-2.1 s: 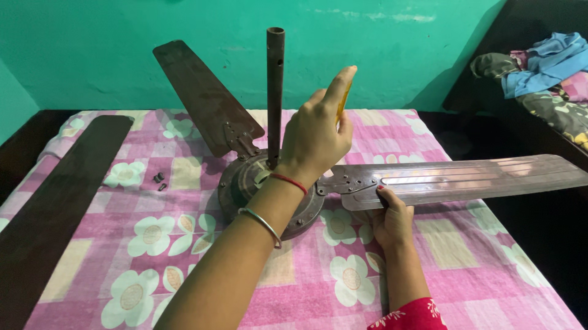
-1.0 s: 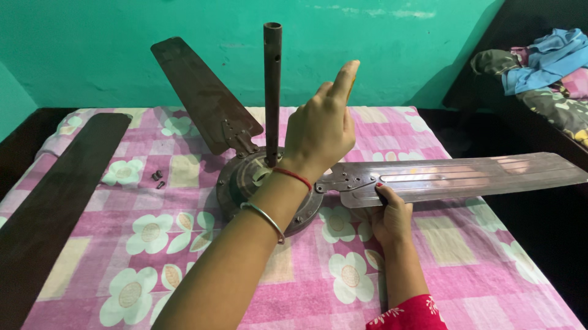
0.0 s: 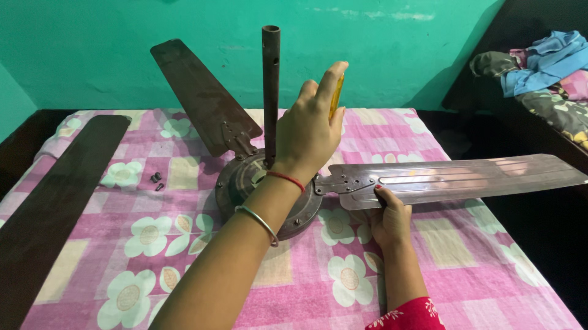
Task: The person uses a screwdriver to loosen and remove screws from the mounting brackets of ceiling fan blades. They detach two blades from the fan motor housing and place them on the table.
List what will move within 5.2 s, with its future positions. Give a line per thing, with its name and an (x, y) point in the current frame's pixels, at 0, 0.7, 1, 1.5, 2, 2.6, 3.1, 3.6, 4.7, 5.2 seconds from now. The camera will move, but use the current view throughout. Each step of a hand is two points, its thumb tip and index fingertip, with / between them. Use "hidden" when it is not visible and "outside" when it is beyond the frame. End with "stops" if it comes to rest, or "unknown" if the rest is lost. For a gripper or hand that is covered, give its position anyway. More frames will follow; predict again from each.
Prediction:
yellow-handled screwdriver: (333, 108) (336, 112) (340, 110) hidden hidden hidden (332, 107) (320, 163) (146, 180) (183, 182)
brown metal fan blade: (459, 180) (458, 178) (456, 179) (458, 179) (457, 177) (458, 179) (458, 179) (456, 179) (431, 179) (433, 183)
left hand: (339, 112)/(339, 63) (340, 110)/(347, 68) (352, 113)/(353, 68) (342, 115)/(354, 66) (344, 112)/(354, 66) (342, 116)/(343, 63) (339, 111)/(324, 57) (318, 168)/(316, 166) (160, 179)/(157, 176) (204, 194)/(204, 176)

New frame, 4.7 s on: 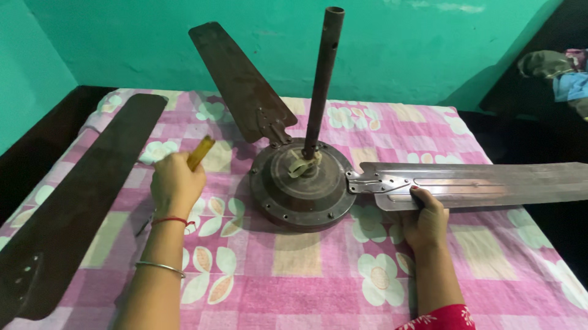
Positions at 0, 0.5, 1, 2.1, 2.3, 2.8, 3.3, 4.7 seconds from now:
yellow-handled screwdriver: (191, 163) (231, 168) (352, 262) (330, 248) stops
brown metal fan blade: (473, 185) (476, 189) (483, 188) (393, 42) (287, 15) (39, 56) (62, 150) (98, 187)
left hand: (199, 162)/(196, 159) (241, 180)/(241, 163) (358, 266)/(354, 257) (315, 100)/(318, 104) (215, 75)/(223, 77) outside/(6, 98) (28, 172)/(37, 178) (65, 194)/(66, 199)
right hand: (416, 188)/(415, 186) (417, 190)/(416, 188) (419, 193)/(418, 190) (337, 169)/(346, 139) (270, 130)/(269, 120) (54, 140)/(73, 136) (59, 196)/(69, 197) (105, 190)/(128, 207)

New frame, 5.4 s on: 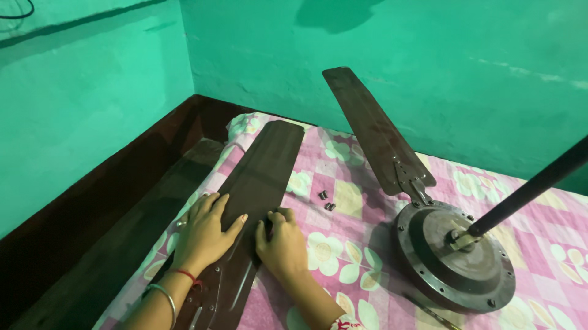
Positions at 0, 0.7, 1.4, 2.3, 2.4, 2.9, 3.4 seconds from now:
ceiling fan motor with downrod and attached blade: (454, 255) (454, 255) (440, 253) (428, 251) (426, 247) stops
left hand: (243, 219)/(224, 195) (239, 214)/(222, 190) (406, 226)/(382, 206) (392, 220)/(388, 209) (395, 213)/(395, 205) (394, 246)/(382, 228) (386, 224)/(384, 208)
right hand: (261, 223)/(270, 214) (280, 256)/(281, 222) (513, 271)/(500, 256) (503, 251)/(485, 251) (501, 252)/(480, 251) (497, 253)/(475, 248) (499, 259)/(479, 257)

